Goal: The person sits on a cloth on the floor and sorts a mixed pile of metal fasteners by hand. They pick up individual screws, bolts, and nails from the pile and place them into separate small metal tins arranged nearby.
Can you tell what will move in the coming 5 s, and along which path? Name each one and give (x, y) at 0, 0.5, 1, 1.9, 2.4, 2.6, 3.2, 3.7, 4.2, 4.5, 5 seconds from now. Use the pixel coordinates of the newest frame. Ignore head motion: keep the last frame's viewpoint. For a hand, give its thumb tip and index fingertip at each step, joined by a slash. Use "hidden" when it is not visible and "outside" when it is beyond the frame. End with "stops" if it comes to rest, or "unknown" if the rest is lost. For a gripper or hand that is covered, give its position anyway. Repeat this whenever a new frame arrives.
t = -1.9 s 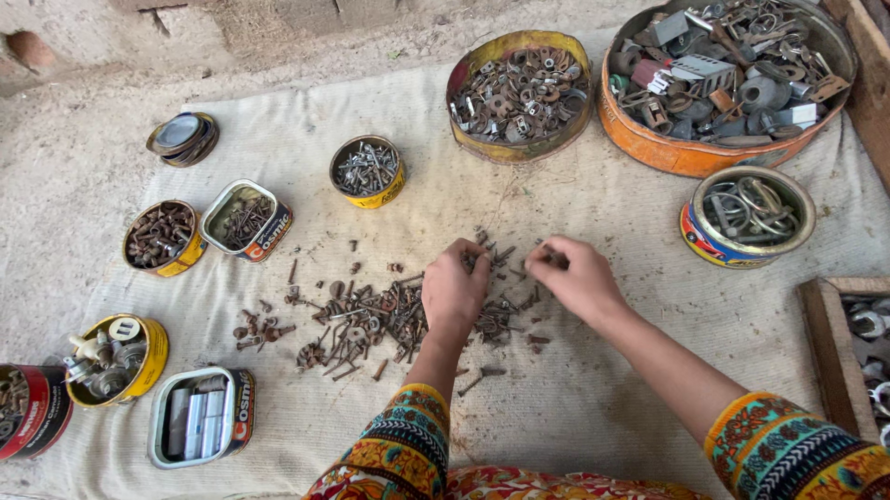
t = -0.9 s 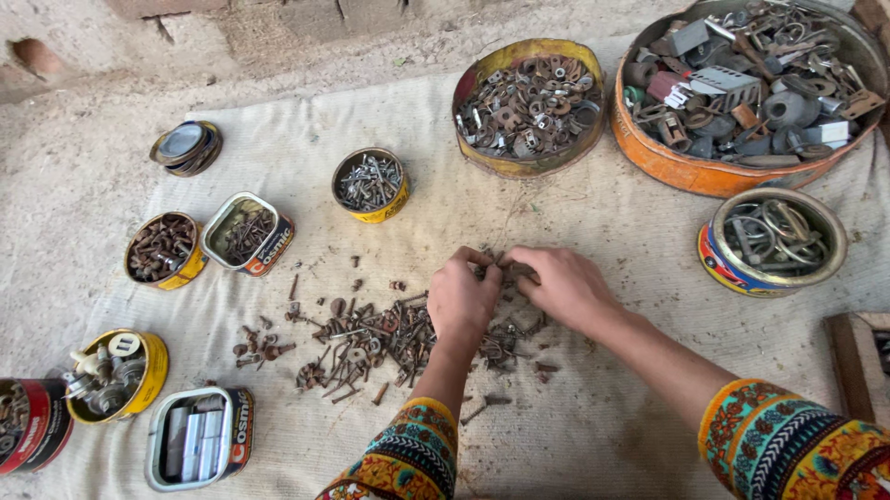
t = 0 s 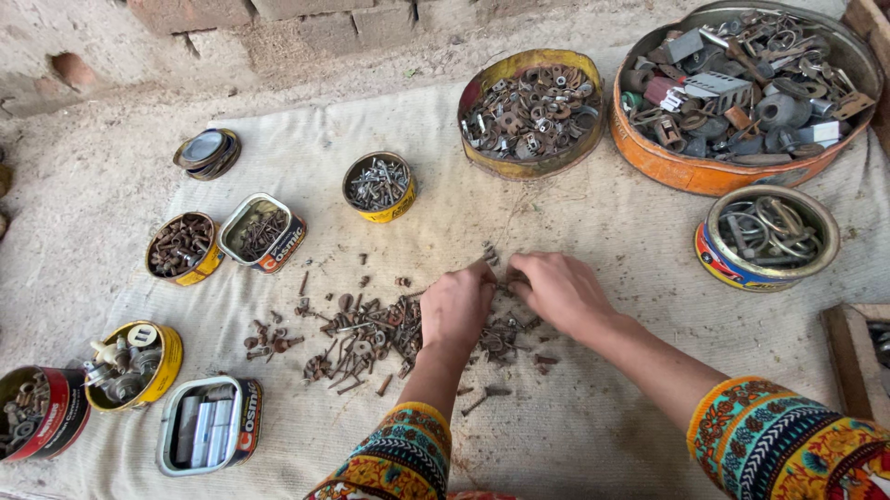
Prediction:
handful of rusty bolts: hidden (557, 280) (575, 284) (549, 327) (388, 318) (349, 287) hidden hidden hidden hidden (436, 370)
small bunch of rusty nails: hidden hidden hidden hidden (350, 311) (304, 289) hidden hidden hidden hidden hidden
left hand: (488, 285)/(487, 281) (490, 286)/(484, 284) (490, 280)/(491, 281) (475, 274)/(472, 276) (345, 288)/(346, 289) (297, 263)/(298, 276) (310, 215)/(339, 221) (393, 294)/(395, 279) (354, 270)/(364, 268) (349, 289)/(361, 290) (370, 327)/(371, 327)
right hand: (521, 288)/(518, 282) (537, 259)/(539, 268) (558, 256)/(548, 262) (532, 301)/(519, 293) (382, 307)/(378, 301) (337, 271)/(334, 273) (381, 258)/(389, 248) (423, 313)/(438, 308) (378, 310)/(377, 296) (420, 304)/(425, 302) (434, 346)/(422, 338)

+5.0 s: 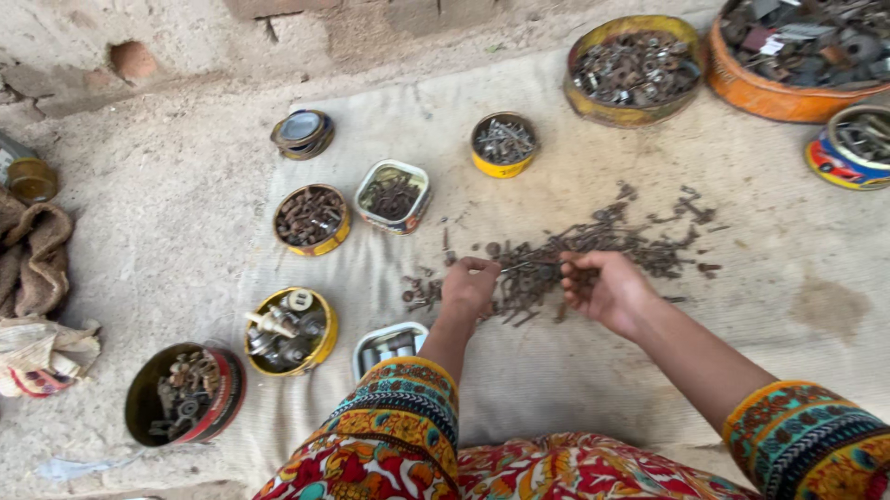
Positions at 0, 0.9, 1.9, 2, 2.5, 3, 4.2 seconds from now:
handful of rusty bolts: (584, 281) hidden (576, 282) (562, 292) (420, 308) (335, 244) (341, 226)
left hand: (495, 266)/(489, 269) (488, 263)/(488, 255) (451, 302)/(472, 293) (457, 315)/(484, 308) (409, 289)/(423, 271) (298, 231)/(329, 216) (293, 201)/(333, 205)
right hand: (579, 260)/(563, 257) (518, 276)/(530, 261) (567, 269)/(552, 268) (544, 284)/(533, 287) (435, 305)/(411, 297) (365, 233)/(355, 227) (360, 222)/(360, 217)

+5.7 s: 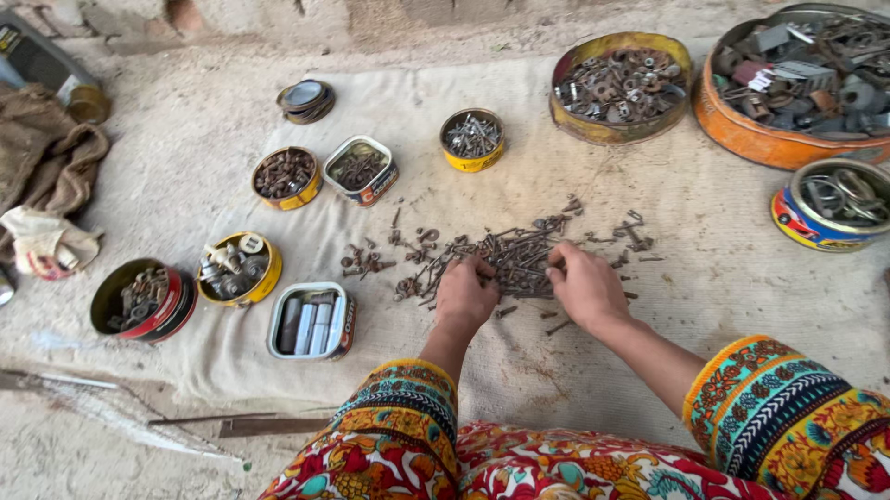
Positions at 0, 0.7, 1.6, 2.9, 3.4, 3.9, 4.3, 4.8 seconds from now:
handful of rusty screws: hidden hidden (572, 273) (447, 254) (350, 177) hidden hidden hidden
small bunch of rusty screws: hidden hidden (500, 309) (379, 256) (313, 189) hidden hidden hidden
left hand: (492, 288)/(486, 275) (487, 276)/(470, 282) (513, 323)/(500, 311) (374, 239)/(385, 225) (275, 150)/(324, 169) (303, 159)/(317, 171) (368, 216)/(361, 202) (382, 260)/(395, 255)
right hand: (555, 277)/(556, 273) (569, 267)/(569, 275) (546, 282)/(560, 280) (446, 242)/(440, 236) (343, 162)/(340, 165) (318, 187)/(330, 163) (366, 233)/(374, 222) (445, 254)/(442, 235)

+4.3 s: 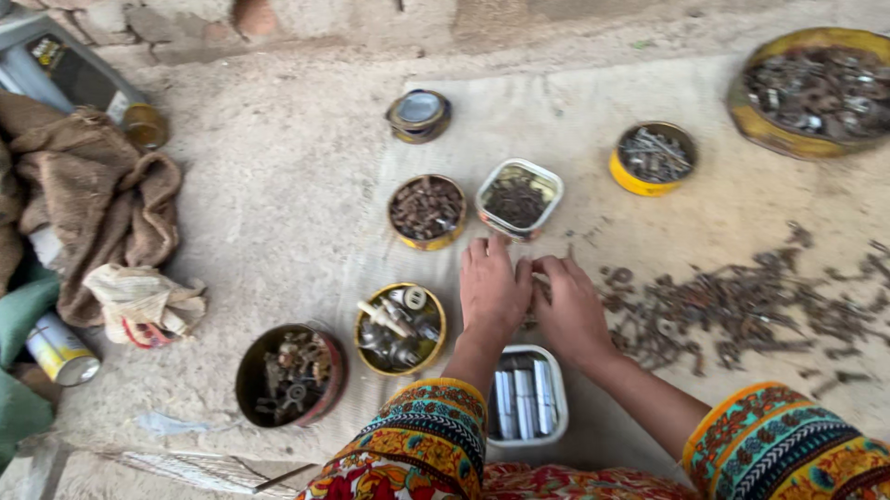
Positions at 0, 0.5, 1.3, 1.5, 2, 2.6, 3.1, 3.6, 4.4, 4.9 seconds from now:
left hand: (526, 261)/(505, 241) (535, 308)/(548, 299) (549, 290)/(543, 289) (528, 279)/(537, 289) (576, 291)/(587, 305) (678, 333)/(684, 339) (676, 355)/(680, 360) (732, 354)/(731, 358) (818, 385)/(799, 362) (764, 314)/(772, 318)
right hand: (532, 284)/(536, 268) (623, 299)/(613, 275) (609, 323)/(599, 302) (613, 322)/(607, 305) (709, 318)/(714, 307) (738, 341)/(760, 328) (720, 326)/(735, 320) outside/(882, 317) outside outside

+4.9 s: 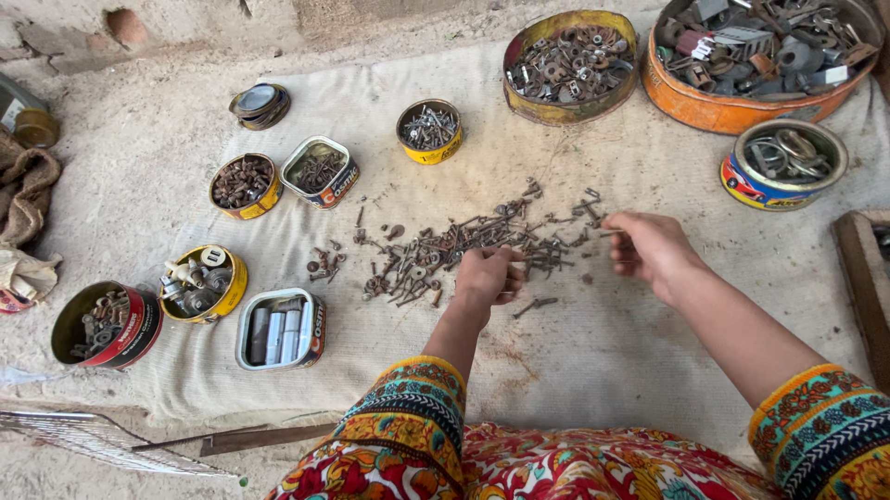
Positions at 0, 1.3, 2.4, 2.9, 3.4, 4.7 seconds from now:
left hand: (507, 252)/(521, 258) (393, 256)/(409, 256) (230, 163)/(274, 183) (342, 251)/(351, 242) (339, 256)/(349, 256) (422, 262)/(434, 260)
right hand: (611, 224)/(607, 233) (372, 267)/(369, 264) (332, 214)/(337, 218) (396, 261)/(399, 251) (357, 279)/(366, 254) (495, 267)/(482, 254)

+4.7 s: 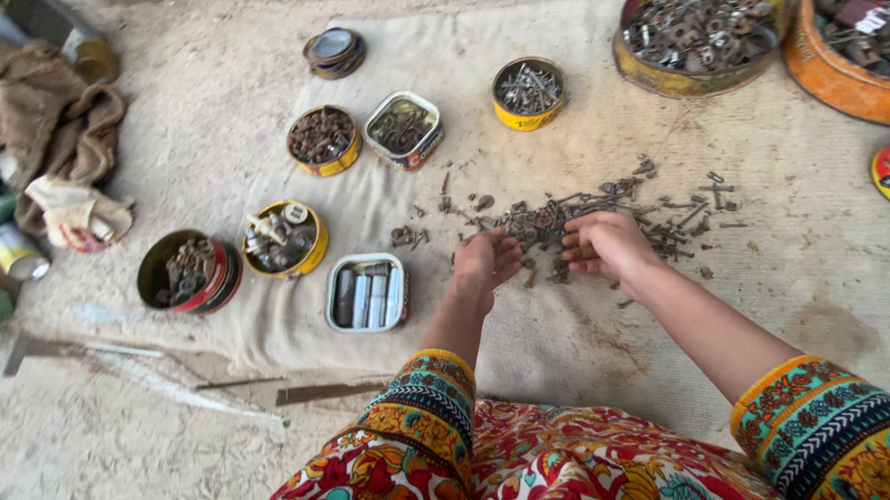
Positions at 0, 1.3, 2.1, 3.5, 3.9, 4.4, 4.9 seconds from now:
handful of short rusty bolts: hidden (567, 255) (540, 273) (357, 142) (360, 152) hidden hidden
left hand: (495, 232)/(506, 231) (467, 258)/(465, 247) (492, 258)/(475, 243) (309, 91)/(368, 129) (299, 90)/(358, 136) (417, 150)/(426, 164) (527, 237)/(526, 232)
right hand: (584, 244)/(566, 228) (562, 239)/(557, 237) (530, 254)/(525, 261) (415, 176)/(408, 173) (420, 171)/(413, 168) (477, 223)/(471, 222) (571, 259)/(568, 221)

